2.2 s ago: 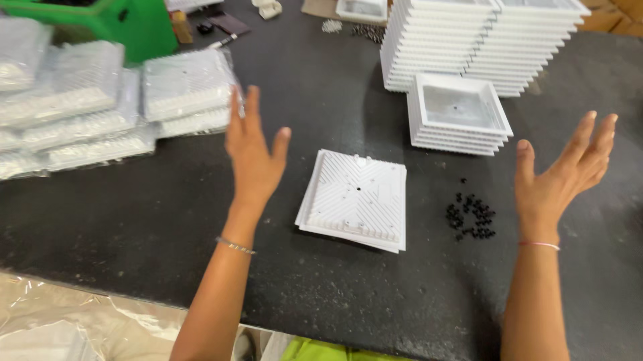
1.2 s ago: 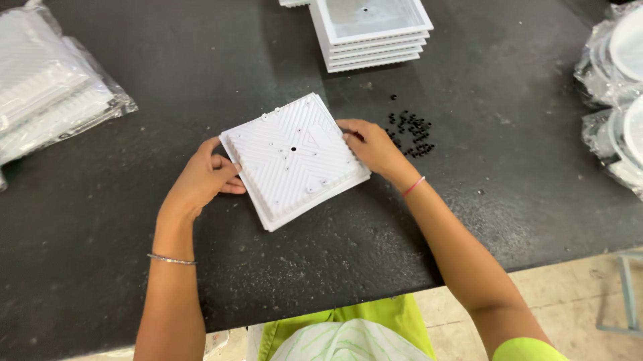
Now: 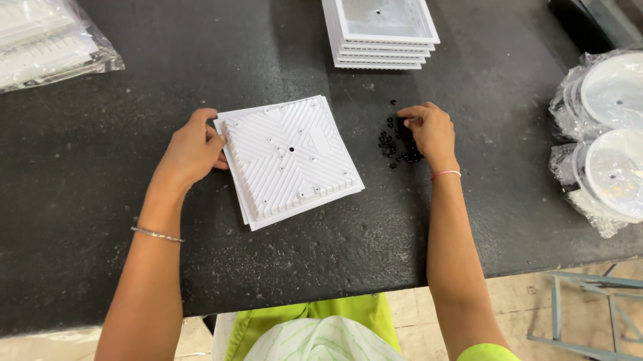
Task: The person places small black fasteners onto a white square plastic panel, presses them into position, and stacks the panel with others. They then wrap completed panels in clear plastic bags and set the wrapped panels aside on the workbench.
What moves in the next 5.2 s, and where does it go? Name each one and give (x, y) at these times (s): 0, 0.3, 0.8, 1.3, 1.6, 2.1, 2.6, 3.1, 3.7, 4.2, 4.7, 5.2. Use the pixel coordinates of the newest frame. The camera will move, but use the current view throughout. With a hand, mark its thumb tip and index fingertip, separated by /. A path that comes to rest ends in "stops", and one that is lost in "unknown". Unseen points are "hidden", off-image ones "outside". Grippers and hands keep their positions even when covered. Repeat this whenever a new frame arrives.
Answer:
white square plastic panel: (291, 155) (291, 153) (292, 149) (294, 154) (293, 154) (292, 154) (292, 155) (292, 155) (296, 154) (276, 146) (299, 148) (304, 146)
small black fastener: hidden hidden (403, 117) (301, 138) (298, 147) (298, 147) (298, 147) hidden hidden (276, 139) (300, 140) (306, 138)
left hand: (222, 136)/(216, 117) (224, 132)/(216, 113) (220, 126)/(219, 117) (223, 130)/(221, 125) (222, 132)/(221, 125) (223, 132)/(221, 126) (223, 131)/(221, 126) (222, 132)/(221, 126) (228, 139)/(220, 121) (205, 117)/(194, 96) (217, 106)/(219, 103) (249, 131)/(231, 113)
right hand: (406, 122)/(401, 114) (402, 120)/(400, 113) (401, 118)/(402, 113) (298, 146)/(290, 137) (294, 154)/(281, 146) (296, 153)/(283, 147) (308, 151)/(289, 145) (310, 161)/(287, 154) (313, 159)/(289, 156) (335, 125)/(335, 100) (351, 115)/(340, 118) (352, 147)/(344, 132)

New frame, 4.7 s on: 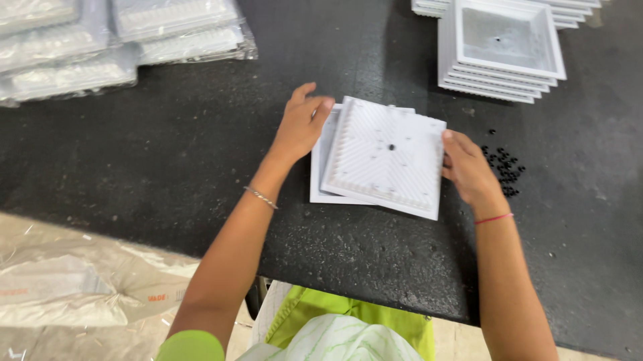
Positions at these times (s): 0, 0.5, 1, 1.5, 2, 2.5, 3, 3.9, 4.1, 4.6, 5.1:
white square plastic panel: (389, 153) (395, 152) (401, 95) (365, 119) (345, 103) (345, 105) (341, 101) (346, 110) (351, 151) (381, 131) (518, 8)
left hand: (330, 101)/(330, 99) (350, 128)/(337, 109) (290, 66)/(323, 47) (297, 77)/(324, 67) (265, 77)/(286, 62) (264, 73)/(287, 60) (259, 72)/(283, 58) (266, 70)/(293, 59) (294, 71)/(323, 83) (241, 54)/(272, 56) (220, 50)/(252, 53)
right hand: (448, 134)/(434, 135) (443, 164)/(436, 149) (442, 157)/(449, 140) (415, 157)/(417, 142) (527, 122)/(553, 113) (428, 141)/(442, 108) (397, 184)/(404, 191) (441, 135)/(459, 104) (442, 135)/(408, 145) (444, 141)/(420, 137) (543, 22)/(533, 36)

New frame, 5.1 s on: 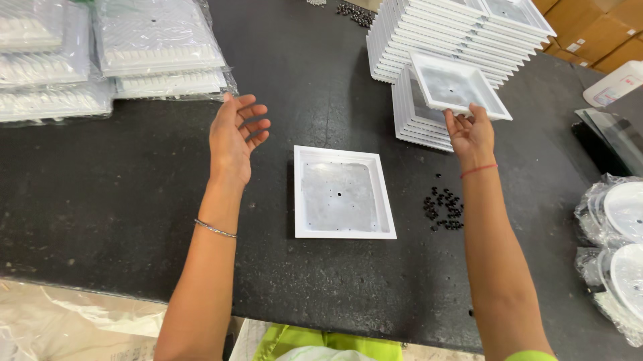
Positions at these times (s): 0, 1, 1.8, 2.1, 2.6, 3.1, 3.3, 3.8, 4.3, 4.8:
white square plastic panel: (456, 87) (448, 98) hidden hidden hidden (452, 113) stops
white square plastic panel: (341, 194) (341, 194) (341, 194) (349, 194) (349, 194) (360, 188) (376, 167) (356, 184) (354, 199) (352, 199)
left hand: (227, 96)/(253, 101) (239, 97)/(267, 112) (287, 164)/(301, 155) (292, 182)/(310, 175) (297, 191)/(311, 184) (306, 182)/(317, 175) (312, 160)/(317, 149) (324, 161)/(317, 152) (328, 179)/(318, 166) (326, 179)/(312, 164)
right hand: (473, 99)/(466, 107) (455, 115)/(449, 137) (416, 182)/(416, 176) (413, 188)/(408, 174) (398, 196)/(389, 186) (409, 193)/(403, 185) (417, 183)/(414, 175) (398, 191)/(389, 193) (426, 183)/(422, 181) (446, 178)/(447, 174)

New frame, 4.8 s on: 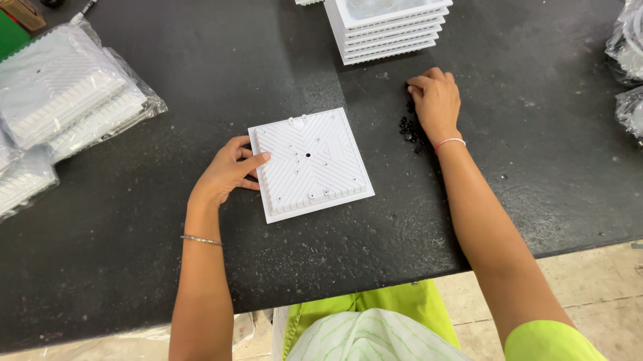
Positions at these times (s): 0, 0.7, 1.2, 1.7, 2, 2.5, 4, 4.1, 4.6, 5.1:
white square plastic panel: (308, 160) (309, 160) (307, 161) (305, 160) (304, 160) (305, 161) (267, 123) (246, 100) outside outside
small black fastener: hidden hidden hidden (299, 158) (299, 159) (299, 159) (269, 141) (248, 122) hidden hidden
left hand: (267, 155)/(255, 142) (266, 158)/(257, 144) (265, 157)/(255, 144) (266, 159)/(254, 146) (266, 158)/(253, 145) (266, 158)/(252, 145) (227, 135)/(185, 88) (207, 125)/(151, 87) (187, 126)/(141, 103) (183, 126)/(143, 104)
right hand: (411, 88)/(410, 83) (391, 111)/(384, 104) (375, 117)/(375, 109) (305, 161)/(298, 154) (307, 161)/(297, 155) (312, 158)/(301, 152) (329, 142)/(321, 119) (317, 133)/(308, 108) outside (394, 11)/(383, 8)

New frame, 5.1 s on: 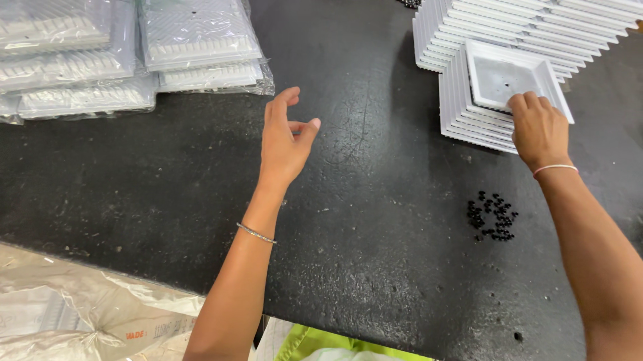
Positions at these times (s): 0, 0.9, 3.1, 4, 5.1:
white square plastic panel: (512, 83) (497, 89) stops
white panels in clear plastic bag: hidden hidden outside (379, 200) (428, 214)
left hand: (316, 124)/(296, 90) (279, 103)/(287, 126) outside (398, 179)/(377, 138) (418, 200)/(437, 186)
right hand: (521, 117)/(514, 110) (400, 211)/(397, 204) (402, 208)/(400, 205) (427, 214)/(434, 192) (413, 268)/(434, 222)

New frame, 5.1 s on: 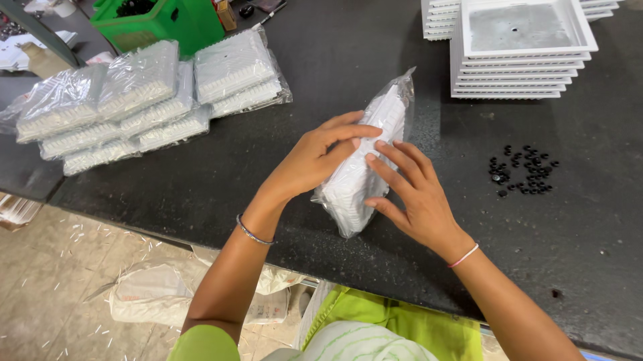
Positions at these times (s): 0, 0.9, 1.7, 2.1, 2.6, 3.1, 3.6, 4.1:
white panels in clear plastic bag: (367, 155) (383, 156) (341, 158) (334, 160) (336, 169) (376, 167) (372, 171) (379, 174)
left hand: (354, 144)/(374, 132) (362, 162)/(377, 142) (293, 181)/(302, 150) (271, 174)/(286, 152) (285, 174)/(288, 164) (324, 195)/(322, 190) (360, 177)/(351, 147) (397, 171)/(395, 164)
right hand: (366, 205)/(368, 160) (379, 198)/(393, 150) (358, 208)/(352, 165) (367, 204)/(361, 167) (403, 166)/(397, 159) (447, 140)/(407, 147) (436, 146)/(402, 145) (436, 148)/(405, 146)

